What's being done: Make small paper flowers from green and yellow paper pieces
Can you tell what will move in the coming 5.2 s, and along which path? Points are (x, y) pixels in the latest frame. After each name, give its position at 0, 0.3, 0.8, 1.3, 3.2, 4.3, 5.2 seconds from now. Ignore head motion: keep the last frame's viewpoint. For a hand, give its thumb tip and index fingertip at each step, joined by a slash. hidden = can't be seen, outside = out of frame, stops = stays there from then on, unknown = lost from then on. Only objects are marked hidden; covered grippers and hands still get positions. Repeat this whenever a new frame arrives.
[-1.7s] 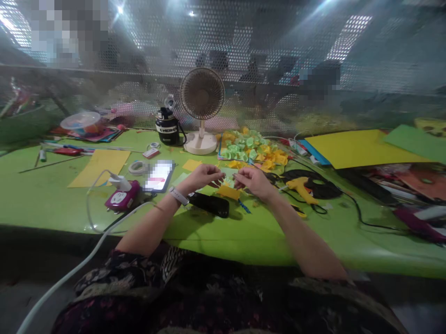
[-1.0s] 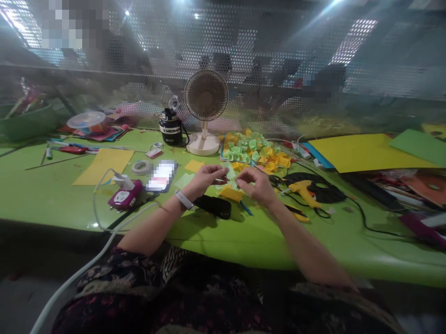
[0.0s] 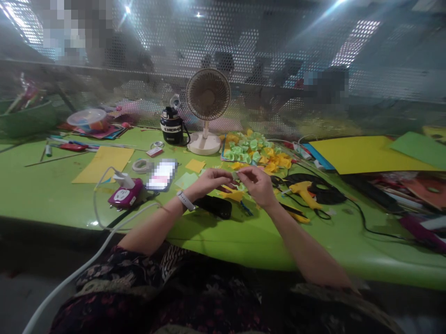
small light green paper piece: (236, 174) (236, 175) (236, 175) (236, 181) (230, 177) (226, 165) (224, 165)
black-handled scissors: (277, 181) (277, 181) (277, 181) (277, 181) hidden (240, 179) (237, 179)
left hand: (236, 181)/(235, 180) (237, 179)/(236, 182) (237, 179)/(236, 183) (237, 184)/(234, 187) (232, 174)/(228, 176) (223, 161)/(221, 164) (224, 162)/(221, 165)
right hand: (237, 173)/(238, 175) (237, 175)/(238, 176) (236, 175)/(237, 176) (234, 177)/(242, 186) unknown

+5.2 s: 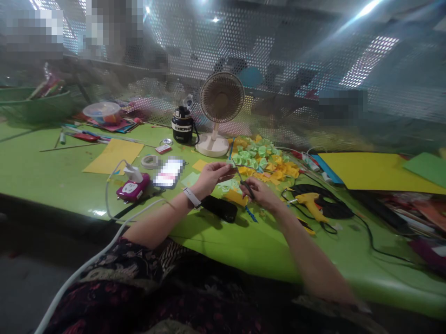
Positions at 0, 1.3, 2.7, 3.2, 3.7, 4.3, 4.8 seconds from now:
black-handled scissors: (245, 184) (244, 184) (245, 184) (245, 184) (246, 184) (246, 184) (257, 178)
right hand: (236, 189)/(244, 189) (235, 188)/(246, 189) (236, 188)/(247, 191) (236, 187)/(246, 191) (236, 187)/(247, 191) (237, 188)/(247, 191) (250, 179)/(261, 182)

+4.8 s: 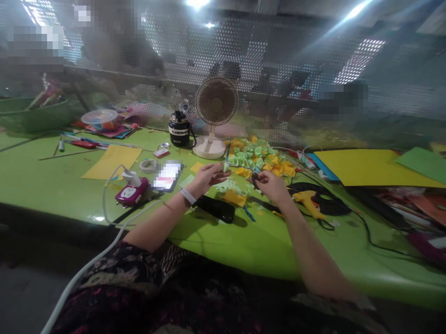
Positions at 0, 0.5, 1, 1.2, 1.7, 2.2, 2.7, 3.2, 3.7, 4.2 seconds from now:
small light green paper piece: (226, 166) (227, 171) (231, 177) (232, 182) (235, 180) (244, 187) hidden hidden hidden hidden
small yellow paper square: (234, 198) (234, 198) (234, 198) (234, 198) (234, 198) (234, 198) (241, 184) (232, 177) (236, 180) (238, 179)
black-handled scissors: (254, 178) (270, 182) (276, 188) (281, 192) stops
left hand: (223, 164)/(223, 167) (221, 167)/(224, 167) (225, 173)/(230, 172) (231, 177)/(234, 169) (232, 176)/(232, 166) (222, 168)/(222, 164) (222, 166)/(223, 166) (234, 173)/(228, 178) (237, 180)/(232, 182) (240, 184)/(240, 185)
right hand: (247, 179)/(258, 182) (263, 184)/(271, 188) (254, 176)/(254, 177) (235, 181)/(236, 184) (234, 181)/(236, 183) (244, 184)/(246, 187) (239, 187)/(246, 190) (248, 178)/(246, 174) (240, 186)/(235, 186) (241, 179)/(240, 180)

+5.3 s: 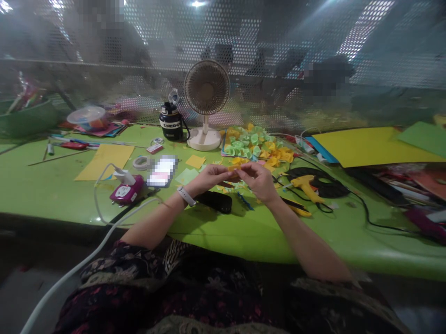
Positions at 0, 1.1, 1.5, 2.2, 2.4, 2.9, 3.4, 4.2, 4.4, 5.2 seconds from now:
small yellow paper square: (235, 173) (233, 173) (233, 174) (239, 170) (238, 171) (234, 172) (229, 168) (228, 169) (229, 169) (222, 157)
black-handled scissors: (276, 179) (276, 179) (276, 179) (276, 179) (276, 179) (276, 179) (271, 179) (267, 178) (269, 178) (241, 176)
left hand: (235, 174)/(238, 176) (238, 179)/(238, 180) (240, 181)/(235, 184) (241, 184)/(238, 183) (240, 177)/(237, 181) (236, 172)/(231, 177) (235, 168)/(229, 174) (233, 166)/(228, 171) (233, 166)/(229, 171) (225, 156)/(220, 161)
right hand: (235, 171)/(238, 171) (234, 171)/(236, 172) (233, 170)/(237, 172) (239, 166)/(242, 170) (238, 166)/(241, 171) (233, 169)/(241, 177) (250, 167)/(254, 172) (266, 182)/(272, 182) (269, 181)/(275, 183) (236, 182)/(242, 180)

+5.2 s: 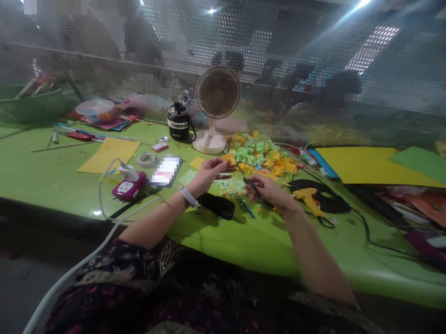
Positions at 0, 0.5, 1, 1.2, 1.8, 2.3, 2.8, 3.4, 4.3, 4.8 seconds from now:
black-handled scissors: (249, 183) (248, 183) (248, 182) (249, 182) (249, 182) (250, 182) (251, 184) (252, 183) (253, 184) (259, 181)
right hand: (242, 188)/(246, 186) (240, 188)/(246, 187) (241, 185)/(247, 186) (241, 185)/(247, 185) (241, 185)/(249, 187) (241, 185)/(249, 187) (242, 186)/(252, 187) (242, 185)/(251, 187) (243, 186)/(252, 188) (247, 182)/(256, 185)

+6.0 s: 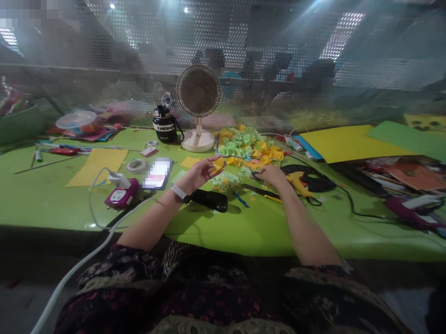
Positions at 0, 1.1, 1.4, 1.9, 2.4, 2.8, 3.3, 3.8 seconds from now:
small light green paper piece: hidden hidden hidden hidden hidden (240, 176) (241, 167) (230, 173)
small yellow paper square: (218, 164) (213, 186) (215, 183) (227, 165) (226, 167) (219, 165) (219, 167) (223, 171)
left hand: (213, 168)/(220, 159) (211, 168)/(215, 157) (212, 167)/(215, 159) (224, 167)/(223, 159) (222, 168)/(221, 162) (218, 165)/(213, 158) (218, 168)/(215, 162) (226, 176)/(226, 168)
right hand: (253, 176)/(258, 178) (218, 187)/(214, 180) (220, 185)/(219, 186) (228, 169)/(231, 172) (230, 165)/(233, 164) (233, 178)/(239, 178) (238, 164)/(244, 164) (228, 176)/(229, 172)

